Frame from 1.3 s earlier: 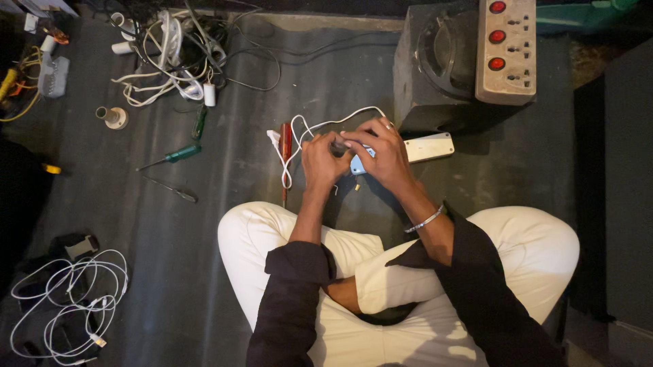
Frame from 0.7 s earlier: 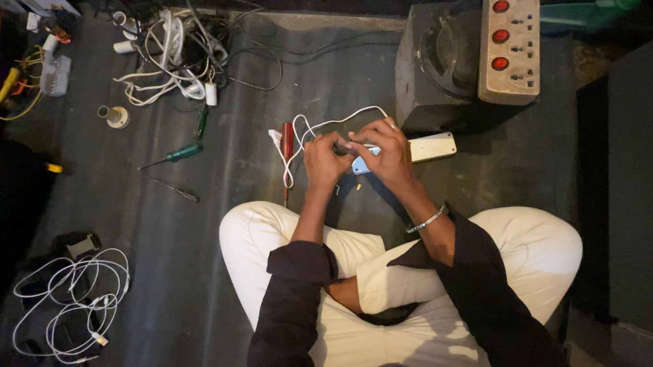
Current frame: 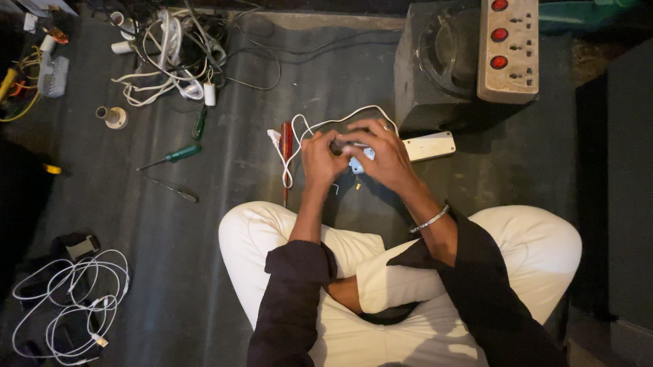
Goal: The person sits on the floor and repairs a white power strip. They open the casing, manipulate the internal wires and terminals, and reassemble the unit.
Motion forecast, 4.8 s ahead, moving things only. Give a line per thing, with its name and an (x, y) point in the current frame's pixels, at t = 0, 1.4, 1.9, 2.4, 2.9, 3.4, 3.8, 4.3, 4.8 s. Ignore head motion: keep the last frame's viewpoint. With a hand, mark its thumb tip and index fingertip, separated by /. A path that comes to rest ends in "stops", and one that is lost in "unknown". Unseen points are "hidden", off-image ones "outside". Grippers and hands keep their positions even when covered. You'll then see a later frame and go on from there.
small green-handled screwdriver: (338, 146) (345, 142) (340, 146) (341, 144) (343, 145) (338, 148) (339, 149) (346, 142) (351, 142)
right hand: (348, 152)/(344, 137) (356, 144)/(350, 134) (348, 153)/(347, 139) (350, 147)/(350, 138) (357, 145)/(348, 134) (346, 150)/(351, 139) (347, 149)/(356, 137) (360, 141)/(350, 133) (350, 147)/(357, 135)

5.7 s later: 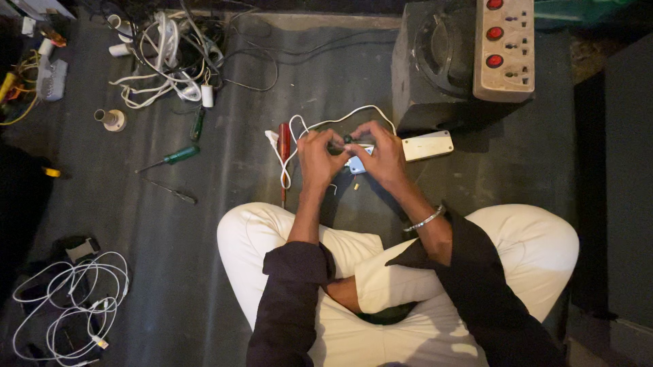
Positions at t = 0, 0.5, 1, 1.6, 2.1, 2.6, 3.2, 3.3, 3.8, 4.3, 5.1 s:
small green-handled screwdriver: (347, 141) (351, 140) (357, 135) (351, 144) (336, 149) (333, 150) (332, 151) (332, 152) (335, 150) stops
left hand: (350, 152)/(340, 143) (342, 167)/(333, 157) (336, 155)/(335, 149) (331, 155)/(336, 148) (346, 160)/(343, 145) (343, 157)/(341, 143) (337, 161)/(337, 143) (338, 160)/(337, 145) (344, 154)/(338, 141) stops
right hand: (347, 146)/(356, 132) (349, 145)/(349, 130) (360, 135)/(356, 119) (352, 142)/(348, 128) (346, 153)/(345, 140) (343, 157)/(340, 143) (339, 162)/(336, 145) (338, 160)/(337, 144) (346, 152)/(341, 140) stops

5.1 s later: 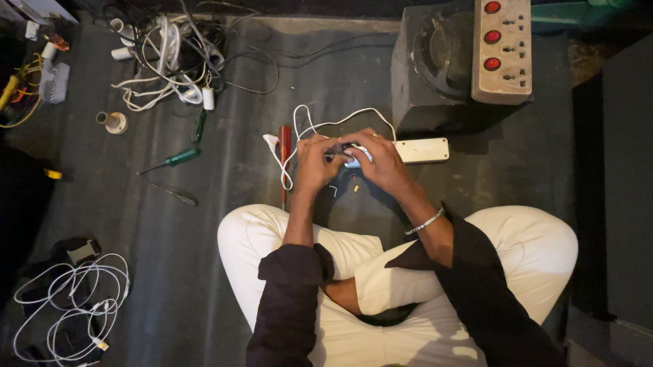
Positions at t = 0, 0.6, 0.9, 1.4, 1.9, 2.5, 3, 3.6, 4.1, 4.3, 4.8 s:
white power strip body with terminals and cord: (401, 155) (401, 155) (401, 155) (401, 155) (401, 155) (401, 155) (391, 155) (391, 156) (373, 163) stops
white power strip back cover: (401, 151) (401, 151) (401, 151) (401, 151) (401, 151) (401, 151) (391, 150) (391, 151) (373, 158) stops
small green-handled screwdriver: (337, 151) (337, 152) (335, 152) (335, 150) (333, 153) (336, 154) (363, 138) (351, 175) (364, 190) stops
left hand: (348, 158)/(339, 140) (349, 157)/(342, 143) (343, 161)/(335, 147) (347, 158)/(338, 143) (348, 162)/(342, 147) (347, 160)/(338, 150) (350, 177)/(342, 150) (348, 169)/(341, 141) (333, 166)/(335, 142) (332, 169)/(332, 145) (335, 170)/(319, 167)
right hand: (349, 151)/(343, 139) (349, 153)/(342, 141) (340, 164)/(338, 148) (347, 154)/(340, 141) (347, 155)/(341, 144) (344, 159)/(339, 149) (362, 142)/(363, 124) (364, 185)/(360, 183) (377, 177)/(375, 141) (379, 176)/(375, 146) (376, 171)/(377, 144)

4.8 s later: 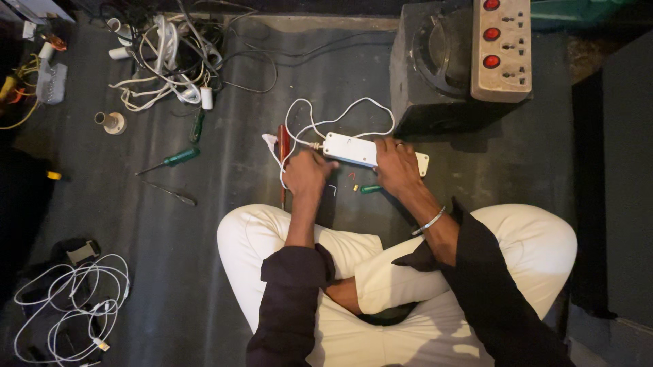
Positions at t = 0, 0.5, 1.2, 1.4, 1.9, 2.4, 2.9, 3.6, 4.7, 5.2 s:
white power strip body with terminals and cord: (369, 159) (348, 145) (340, 164) (335, 165) (329, 166) (324, 164) (324, 164) (324, 164) (325, 163) (331, 166)
white power strip back cover: (370, 153) (351, 138) (350, 142) (353, 145) (362, 148) (364, 145) (366, 148) (366, 150) (361, 152) (362, 162)
left hand: (336, 168)/(320, 165) (308, 140)/(334, 136) (305, 141)/(336, 132) (300, 142)/(328, 132) (302, 135)/(325, 137) (292, 138)/(317, 134) (291, 139)/(316, 133) (292, 140)/(316, 134) (332, 142)/(326, 141) (342, 148)/(337, 144)
right hand: (376, 169)/(378, 142) (358, 160)/(367, 135) (352, 152)/(354, 135) (356, 145)/(346, 138) (371, 141)/(358, 141) (373, 145)/(366, 145) (376, 150)/(371, 150) (379, 155)/(374, 135) (374, 152)/(380, 151) (360, 182)/(350, 127)

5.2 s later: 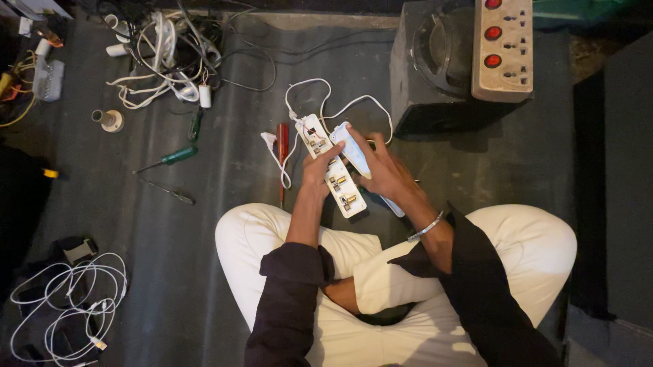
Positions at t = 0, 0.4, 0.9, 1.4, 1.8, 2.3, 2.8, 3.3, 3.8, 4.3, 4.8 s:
white power strip back cover: (362, 163) (363, 163) (363, 163) (363, 165) (369, 159) (381, 154) (365, 150) (356, 144) (357, 138) (368, 127) (361, 128)
left hand: (342, 148)/(337, 144) (337, 141)/(332, 140) (336, 142)/(331, 139) (320, 137)/(326, 135) (314, 135)/(326, 138) (337, 143)/(334, 144) (351, 154)/(348, 146) (343, 147)/(336, 140) (340, 143)/(337, 141) (326, 137)/(322, 139) (340, 143)/(336, 143)
right hand: (360, 183)/(350, 127) (365, 184)/(352, 127) (357, 178)/(352, 129) (357, 175)/(349, 126) (351, 178)/(365, 135) (359, 149)/(376, 117) (363, 142)/(381, 111) (361, 153)/(370, 124) (366, 152)/(365, 127) (376, 135)/(378, 120) (371, 133)/(372, 123)

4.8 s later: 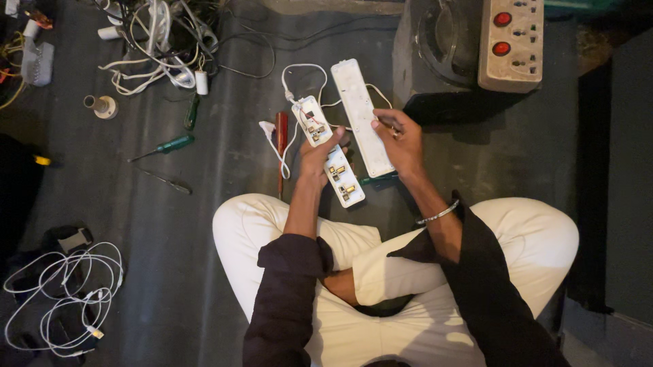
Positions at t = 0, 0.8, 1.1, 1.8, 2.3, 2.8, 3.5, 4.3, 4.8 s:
white power strip back cover: (363, 118) (346, 116) stops
right hand: (373, 124)/(375, 113) (358, 156)/(359, 124) (360, 171)/(357, 130) (359, 169)/(355, 133) (361, 163)/(358, 133) (360, 164)/(352, 134) (361, 165)/(357, 135) (363, 152)/(358, 134) (367, 151)/(364, 127)

